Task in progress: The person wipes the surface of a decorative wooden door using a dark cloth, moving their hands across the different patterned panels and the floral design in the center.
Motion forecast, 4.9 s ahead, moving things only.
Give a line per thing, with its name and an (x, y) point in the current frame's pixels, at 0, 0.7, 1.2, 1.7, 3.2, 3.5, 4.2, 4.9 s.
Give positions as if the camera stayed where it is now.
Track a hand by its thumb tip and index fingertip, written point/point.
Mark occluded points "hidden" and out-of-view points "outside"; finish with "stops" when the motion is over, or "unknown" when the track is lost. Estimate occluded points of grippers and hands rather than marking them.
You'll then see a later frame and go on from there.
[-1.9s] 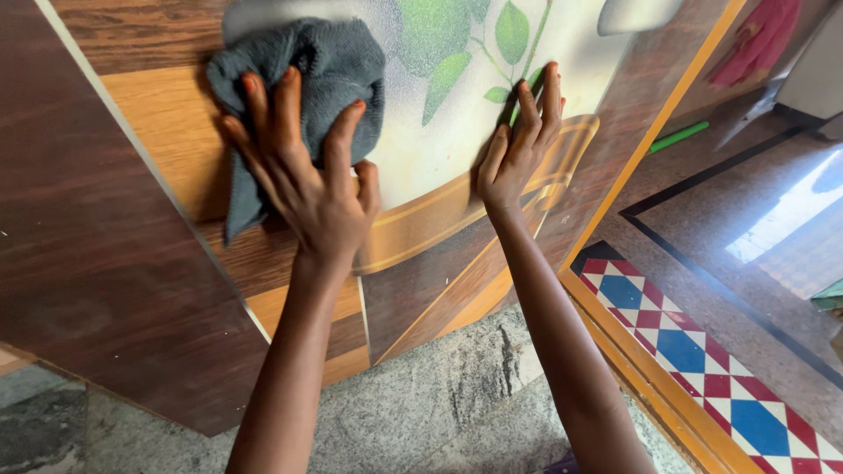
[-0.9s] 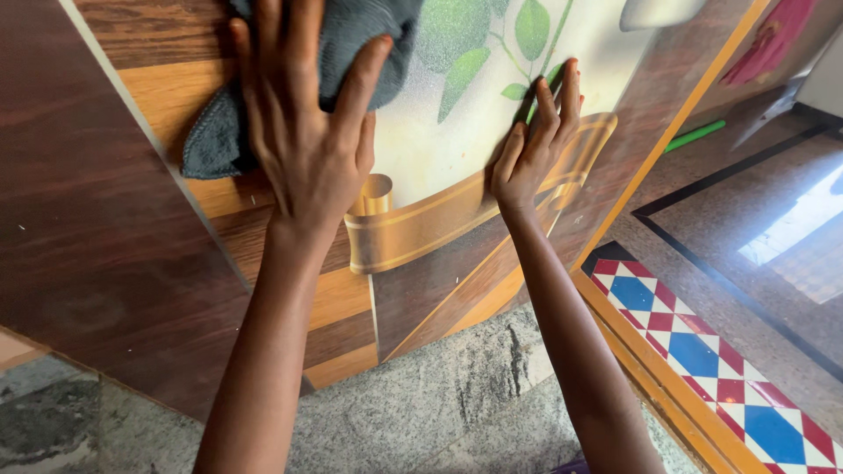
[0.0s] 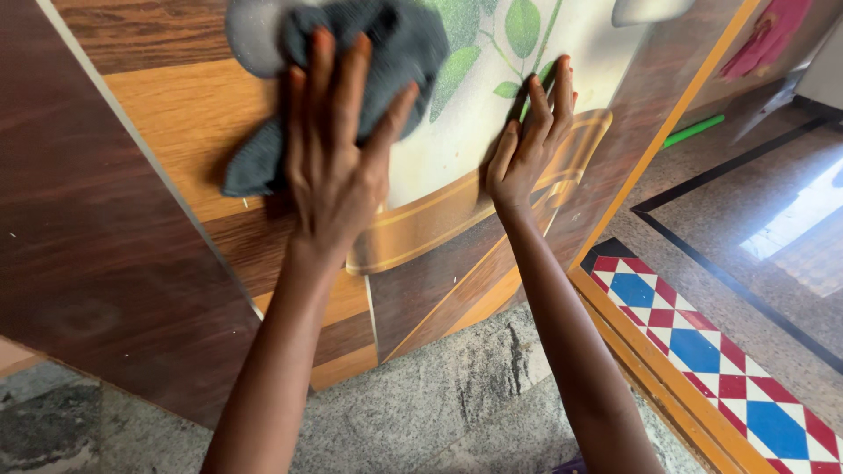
dark grey cloth: (358, 79) (425, 169) (381, 93) (385, 145) (301, 47) (297, 45) (319, 152) (273, 80)
left hand: (371, 102)/(411, 76) (435, 198)/(467, 184) (385, 117)/(431, 95) (410, 175)/(433, 153) (329, 104)/(353, 55) (331, 104)/(352, 57) (329, 190)/(369, 165) (323, 130)/(325, 99)
right hand: (521, 120)/(531, 78) (520, 119)/(532, 78) (523, 122)/(533, 78) (519, 121)/(531, 77) (478, 120)/(500, 68) (408, 108)/(425, 48) (421, 107)/(430, 47) (420, 108)/(431, 50)

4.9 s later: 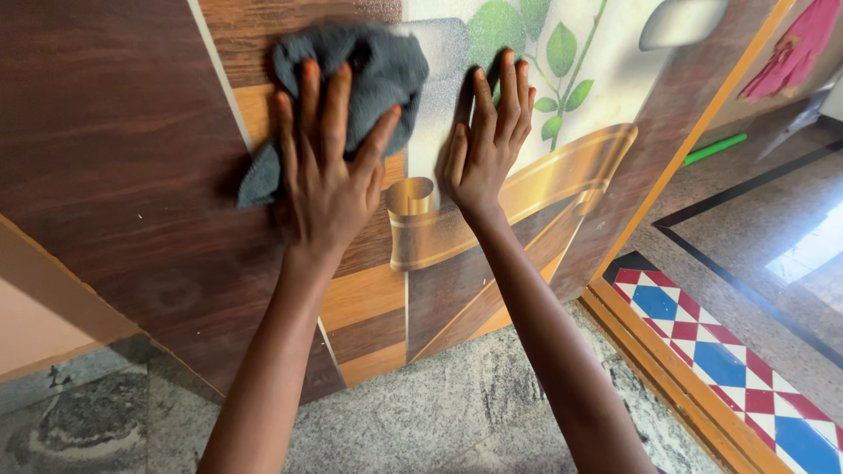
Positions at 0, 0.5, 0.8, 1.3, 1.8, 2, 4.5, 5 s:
dark grey cloth: (345, 95) (375, 176) (353, 66) (361, 96) (386, 151) (370, 69) hidden (466, 30)
left hand: (380, 137)/(391, 109) (383, 210)/(416, 188) (379, 104)/(404, 52) (396, 137)/(410, 97) (406, 187)/(431, 153) (404, 113)/(426, 58) unknown
right hand: (468, 117)/(479, 67) (463, 119)/(476, 69) (464, 117)/(475, 67) (464, 116)/(476, 70) (466, 120)/(476, 74) (466, 119)/(478, 72) (464, 117)/(476, 74) (459, 115)/(507, 78)

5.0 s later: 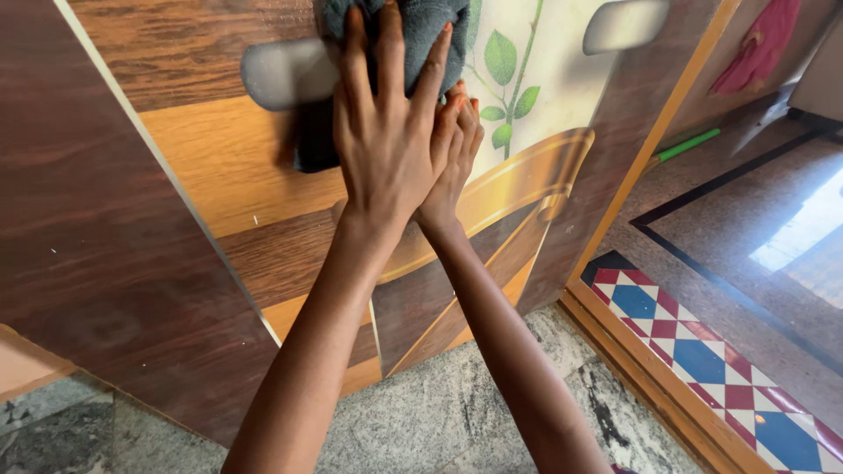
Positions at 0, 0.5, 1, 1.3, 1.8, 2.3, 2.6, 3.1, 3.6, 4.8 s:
dark grey cloth: (402, 46) (403, 43) (403, 35) (497, 43) (617, 48) outside outside outside outside outside
left hand: (455, 92)/(441, 25) (451, 74)/(431, 47) (384, 92)/(390, 55) (388, 88)/(370, 10) (386, 90)/(367, 10) (387, 89)/(374, 11) (383, 89)/(371, 10) (380, 93)/(368, 13) (384, 95)/(370, 17) (383, 94)/(371, 20)
right hand: (410, 130)/(455, 92) (455, 106)/(445, 35) (385, 83)/(399, 38) (498, 81)/(504, 45) (600, 77)/(634, 29) (454, 18)/outside outside (647, 25)/outside outside outside

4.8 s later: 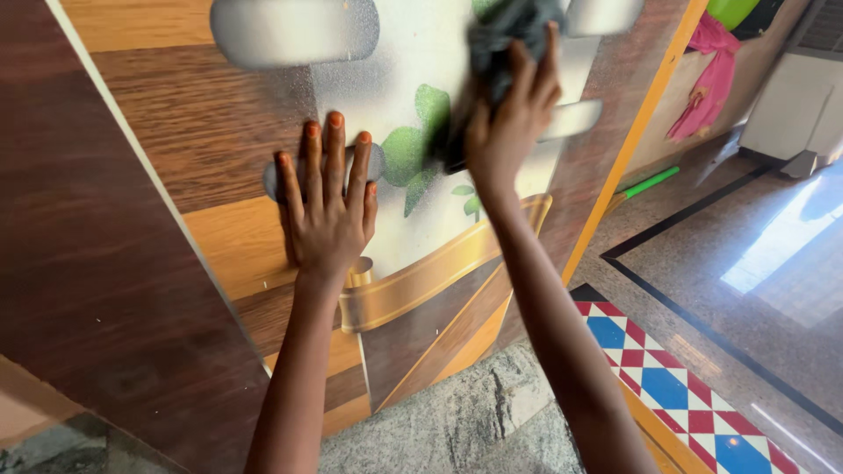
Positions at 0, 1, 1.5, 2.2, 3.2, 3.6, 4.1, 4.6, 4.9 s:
dark grey cloth: (503, 55) (561, 47) (488, 60) (580, 48) (603, 107) (447, 61) (377, 132) (380, 139) (382, 142)
left hand: (370, 181)/(362, 132) (369, 181)/(362, 133) (372, 181)/(363, 134) (372, 183)/(361, 134) (373, 187)/(362, 134) (374, 184)/(358, 136) (340, 185)/(312, 135) stops
right hand: (494, 97)/(512, 46) (560, 68)/(589, 17) (483, 75)/(504, 33) (580, 72)/(605, 20) (589, 127)/(621, 96) (450, 99)/(452, 69) (363, 165)/(366, 152) unknown

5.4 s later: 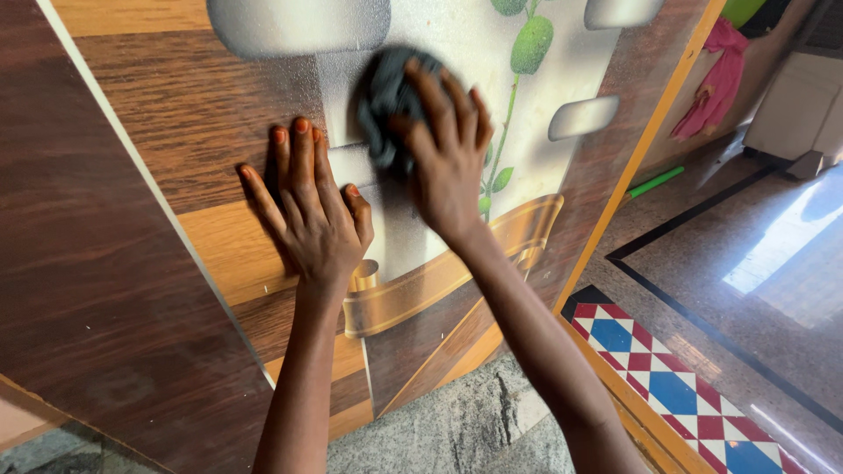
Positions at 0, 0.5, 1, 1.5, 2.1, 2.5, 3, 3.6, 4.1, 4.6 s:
dark grey cloth: (402, 108) (494, 27) (485, 112) (492, 142) (500, 173) (531, 115) (592, 36) (549, 160) (629, 38) (573, 153)
left hand: (337, 183)/(309, 130) (336, 184)/(308, 131) (334, 183)/(307, 129) (337, 184)/(310, 132) (340, 183)/(310, 130) (339, 183)/(309, 129) (341, 183)/(350, 131) stops
right hand: (397, 132)/(395, 120) (508, 52)/outside (487, 148)/(485, 122) unknown

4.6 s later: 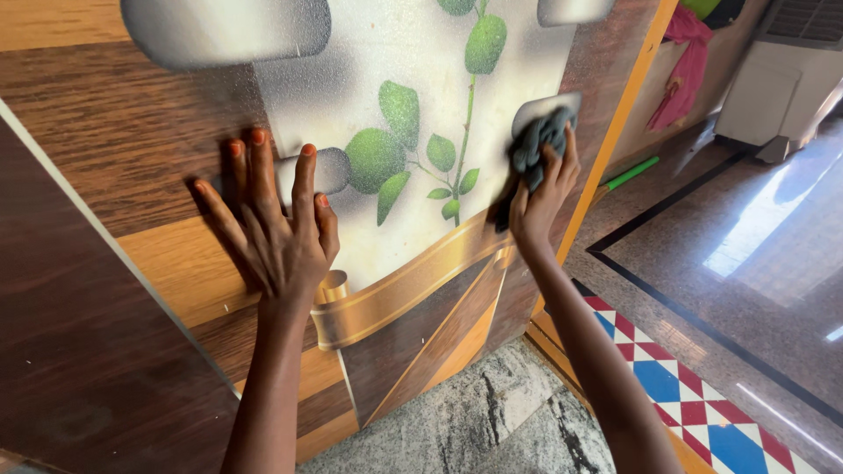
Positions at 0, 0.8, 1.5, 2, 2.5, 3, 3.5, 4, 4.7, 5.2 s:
dark grey cloth: (537, 151) (599, 60) (570, 143) (418, 130) (396, 112) (364, 103) (368, 186) (390, 100) (391, 142) (395, 140)
left hand: (312, 196)/(303, 143) (315, 196)/(305, 143) (312, 196)/(304, 142) (311, 192)/(306, 144) (300, 190)/(290, 148) (297, 191)/(285, 148) (295, 190)/(282, 146) (291, 189)/(282, 147) stops
right hand: (530, 169)/(544, 142) (583, 98)/(607, 52) (560, 159)/(578, 136) (411, 169)/(416, 144) (393, 151)/(395, 116) (366, 148)/(362, 117) (374, 228)/(365, 199) (390, 147)/(383, 105) (396, 177)/(388, 144) (385, 173)/(386, 149)

